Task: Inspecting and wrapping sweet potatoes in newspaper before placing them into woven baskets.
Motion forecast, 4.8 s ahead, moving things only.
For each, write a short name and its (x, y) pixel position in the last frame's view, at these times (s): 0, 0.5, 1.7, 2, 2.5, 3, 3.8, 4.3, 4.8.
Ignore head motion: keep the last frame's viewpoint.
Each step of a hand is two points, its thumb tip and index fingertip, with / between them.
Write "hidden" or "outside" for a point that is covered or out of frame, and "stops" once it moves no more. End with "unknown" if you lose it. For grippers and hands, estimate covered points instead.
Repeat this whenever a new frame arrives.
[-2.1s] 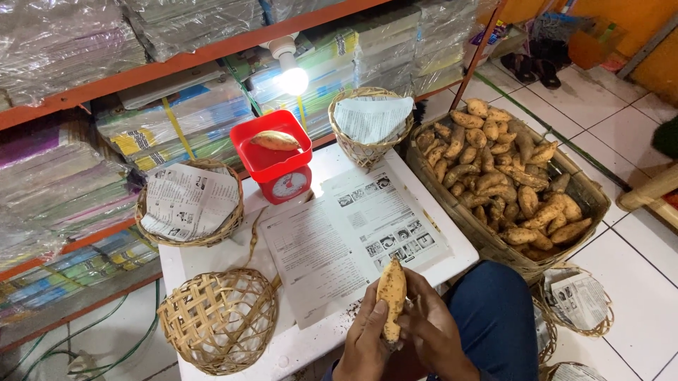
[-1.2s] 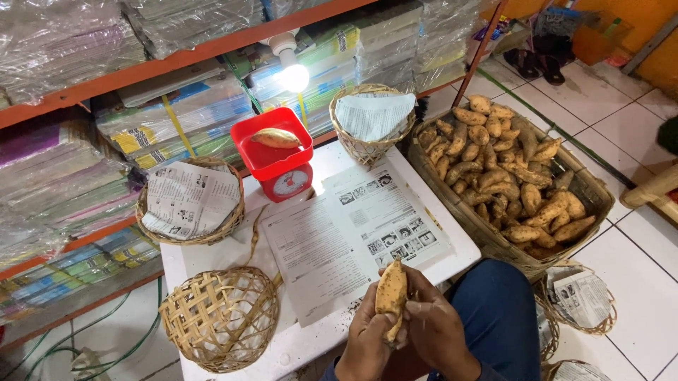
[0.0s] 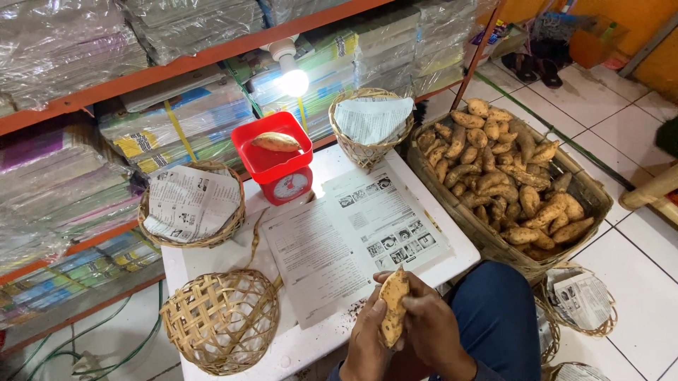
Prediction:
left hand: (382, 300)/(404, 278) (382, 298)/(403, 288) (383, 318)/(402, 293) (384, 314)/(402, 288) (377, 290)/(402, 305) (381, 302)/(401, 300) (387, 316)/(401, 293) (386, 314)/(403, 282) (386, 319)/(398, 303)
right hand: (405, 304)/(375, 280) (394, 315)/(371, 282) (394, 296)/(380, 272) (397, 293)/(383, 271) (391, 302)/(375, 281) (397, 295)/(379, 275) (397, 288)/(384, 267) stops

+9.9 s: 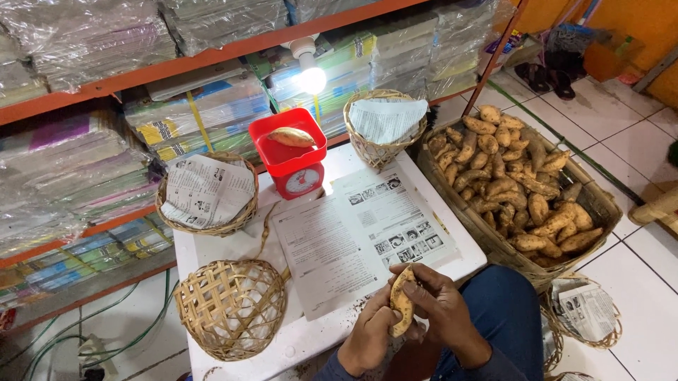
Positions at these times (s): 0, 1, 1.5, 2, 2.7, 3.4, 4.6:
elongated tan sweet potato: (402, 301) (400, 304) (409, 300) (407, 300) (408, 303) (410, 306) (409, 286)
left hand: (399, 318)/(418, 295) (395, 298)/(411, 311) (400, 322)/(419, 301) (402, 319)/(419, 306) (407, 312)/(423, 318) (405, 320)/(423, 320) (413, 288)/(426, 278)
right hand: (407, 282)/(392, 270) (404, 284)/(391, 275) (411, 274)/(402, 268) (408, 276)/(400, 271) (408, 278)/(401, 276) (411, 278)/(402, 282) (420, 282)/(404, 255)

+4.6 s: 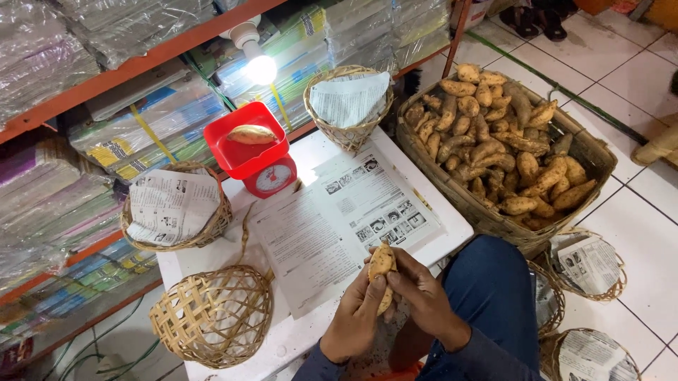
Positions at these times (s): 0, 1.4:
left hand: (383, 280)/(399, 267) (382, 311)/(365, 271)
right hand: (391, 272)/(375, 245) (389, 287)/(367, 261)

